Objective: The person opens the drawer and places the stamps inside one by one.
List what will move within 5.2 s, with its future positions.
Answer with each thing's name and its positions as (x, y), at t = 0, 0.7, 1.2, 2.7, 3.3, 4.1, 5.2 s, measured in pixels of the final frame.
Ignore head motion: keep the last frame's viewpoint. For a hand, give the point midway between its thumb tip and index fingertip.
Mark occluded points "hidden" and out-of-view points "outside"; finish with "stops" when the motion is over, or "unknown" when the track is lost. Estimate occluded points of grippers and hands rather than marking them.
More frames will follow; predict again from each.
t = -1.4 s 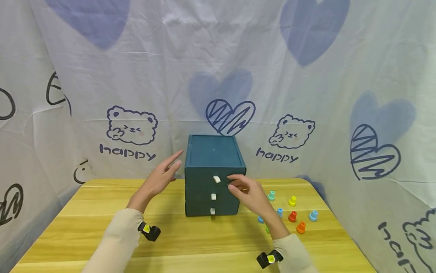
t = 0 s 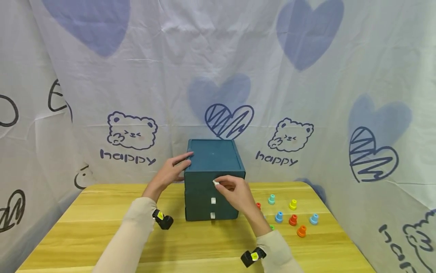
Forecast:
teal top drawer with white pull tab: (214, 180) (214, 185) (215, 190) (216, 208) (217, 214) stops
right hand: (213, 181) (215, 187) (216, 192) (216, 212) (217, 218) (217, 222) (261, 205)

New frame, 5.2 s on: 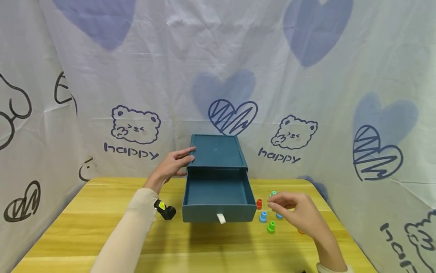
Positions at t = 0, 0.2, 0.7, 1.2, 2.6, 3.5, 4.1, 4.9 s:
green stamp: (271, 227) (271, 227) (271, 227) (271, 227) (269, 227) (269, 205) (267, 191) (253, 176)
right hand: (263, 201) (266, 200) (268, 210) (268, 215) (266, 222) (266, 201) (264, 187) (252, 173)

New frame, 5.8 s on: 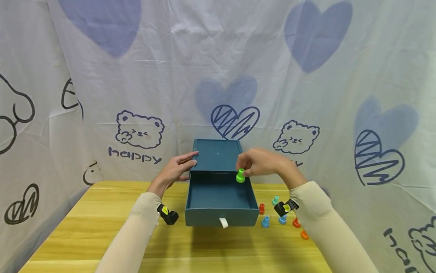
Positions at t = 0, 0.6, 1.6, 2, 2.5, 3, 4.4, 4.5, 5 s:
green stamp: (240, 176) (225, 179) (212, 186) (210, 189) (207, 194) stops
right hand: (238, 173) (222, 175) (210, 182) (208, 184) (206, 185) (206, 182) (247, 177) (251, 179) (261, 192)

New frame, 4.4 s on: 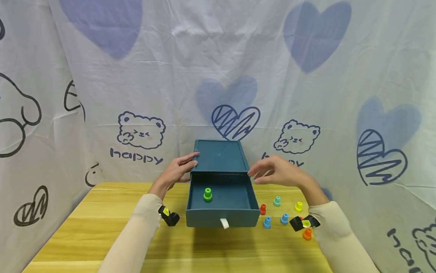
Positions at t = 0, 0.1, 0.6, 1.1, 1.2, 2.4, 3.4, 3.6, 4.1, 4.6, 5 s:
blue stamp: (267, 222) (267, 222) (267, 222) (267, 222) (267, 222) (267, 222) (267, 222) (267, 221) (266, 221) (269, 209) (270, 195)
right hand: (248, 177) (252, 178) (261, 192) (263, 205) (264, 206) (264, 212) (264, 217) (264, 217) (262, 216) (265, 205) (266, 193)

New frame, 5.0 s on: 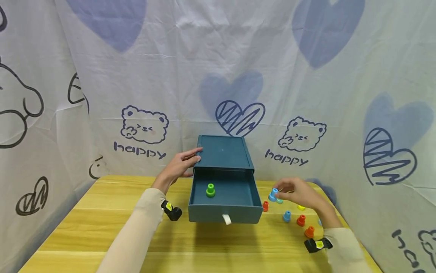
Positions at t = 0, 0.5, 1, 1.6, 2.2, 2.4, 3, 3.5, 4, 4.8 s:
blue stamp: (273, 195) (267, 181) (255, 173) (235, 173) (222, 175) (220, 177) (220, 181) (223, 183) (222, 188) (222, 188)
right hand: (269, 191) (264, 178) (253, 170) (233, 170) (220, 171) (217, 172) (218, 176) (221, 179) (221, 178) (243, 171)

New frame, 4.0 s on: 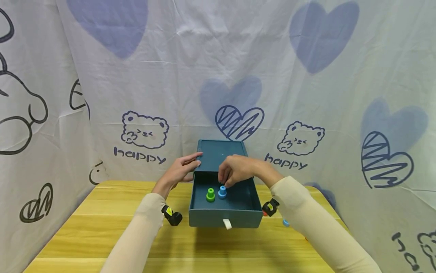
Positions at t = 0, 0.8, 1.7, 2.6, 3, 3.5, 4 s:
right hand: (221, 182) (243, 174) (277, 184) (312, 206) (316, 213) (318, 219) (317, 220)

